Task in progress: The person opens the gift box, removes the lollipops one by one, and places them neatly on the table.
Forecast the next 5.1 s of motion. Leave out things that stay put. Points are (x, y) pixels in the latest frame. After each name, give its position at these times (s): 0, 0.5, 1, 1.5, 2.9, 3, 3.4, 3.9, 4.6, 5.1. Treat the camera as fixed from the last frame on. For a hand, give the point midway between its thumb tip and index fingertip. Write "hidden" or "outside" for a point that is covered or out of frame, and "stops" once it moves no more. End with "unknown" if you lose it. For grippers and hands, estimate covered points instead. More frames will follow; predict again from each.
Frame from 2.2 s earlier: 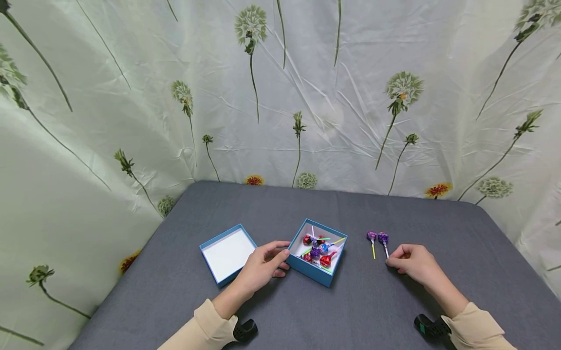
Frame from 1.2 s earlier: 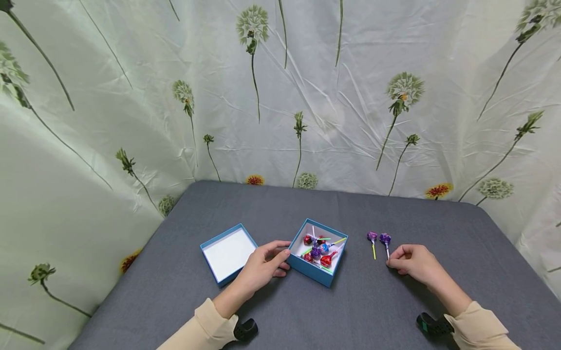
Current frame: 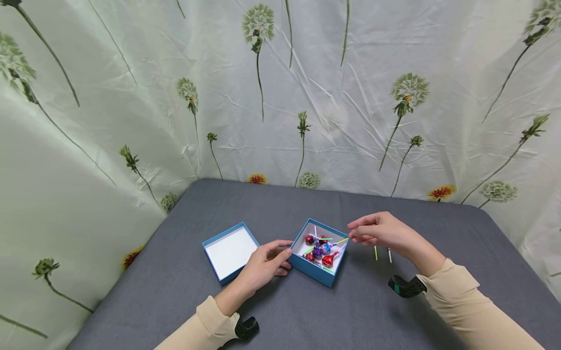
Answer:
purple lollipop with white stick: (317, 249) (317, 249) (317, 249) (317, 249) (315, 247) (314, 245) (314, 239) (321, 232) (334, 226) (345, 224)
right hand: (348, 231) (328, 233) (318, 237) (312, 237) (317, 234) (318, 234) (323, 232) (331, 228) (345, 226) (358, 227)

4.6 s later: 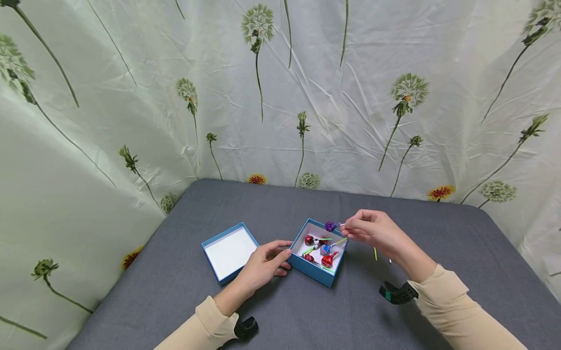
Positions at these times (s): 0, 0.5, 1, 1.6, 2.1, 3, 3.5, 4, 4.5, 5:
purple lollipop with white stick: (333, 227) (345, 224) (357, 222) (377, 224) (391, 233) (402, 242) (400, 245) stops
right hand: (344, 226) (357, 227) (372, 229) (394, 233) (406, 242) (413, 253) (407, 265) (405, 269) stops

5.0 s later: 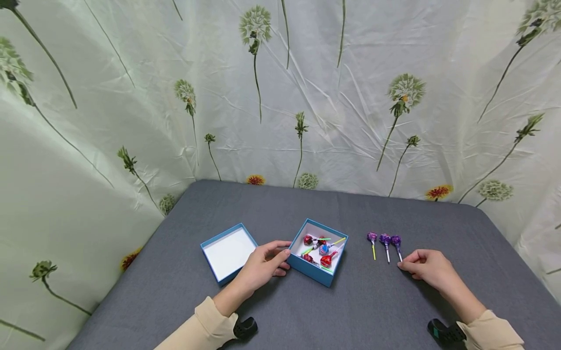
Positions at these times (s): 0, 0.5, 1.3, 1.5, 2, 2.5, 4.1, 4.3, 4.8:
right hand: (402, 268) (402, 268) (399, 260) (396, 255) (377, 240) (360, 233) (343, 241) stops

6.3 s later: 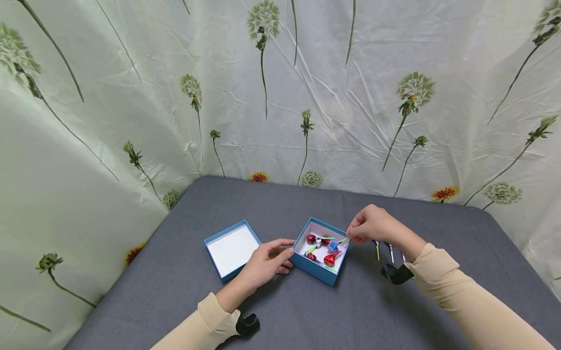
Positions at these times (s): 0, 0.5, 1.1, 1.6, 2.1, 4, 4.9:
blue lollipop with yellow stick: (336, 245) (330, 237) (334, 231) (343, 227) (354, 225) (408, 227) (413, 242)
right hand: (347, 239) (345, 233) (350, 231) (362, 227) (375, 227) (424, 242) (426, 256)

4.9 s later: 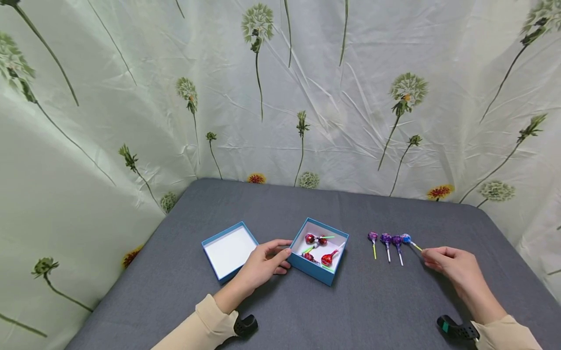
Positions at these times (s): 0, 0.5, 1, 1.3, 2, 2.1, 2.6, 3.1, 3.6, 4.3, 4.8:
right hand: (421, 254) (417, 264) (414, 265) (413, 265) (413, 266) (413, 266) (411, 263) (396, 245) (357, 231) (330, 237) (326, 240)

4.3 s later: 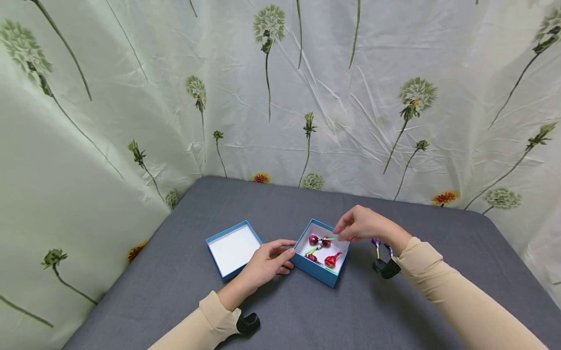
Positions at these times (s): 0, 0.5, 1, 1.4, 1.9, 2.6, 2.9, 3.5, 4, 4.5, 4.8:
red lollipop with green stick: (316, 239) (316, 239) (316, 239) (316, 239) (316, 239) (316, 239) (317, 240) (314, 240) (321, 232) (335, 225) (346, 222)
right hand: (335, 239) (331, 242) (329, 243) (327, 245) (325, 240) (328, 248) (332, 248) (327, 246) (335, 240) (349, 235) (359, 233)

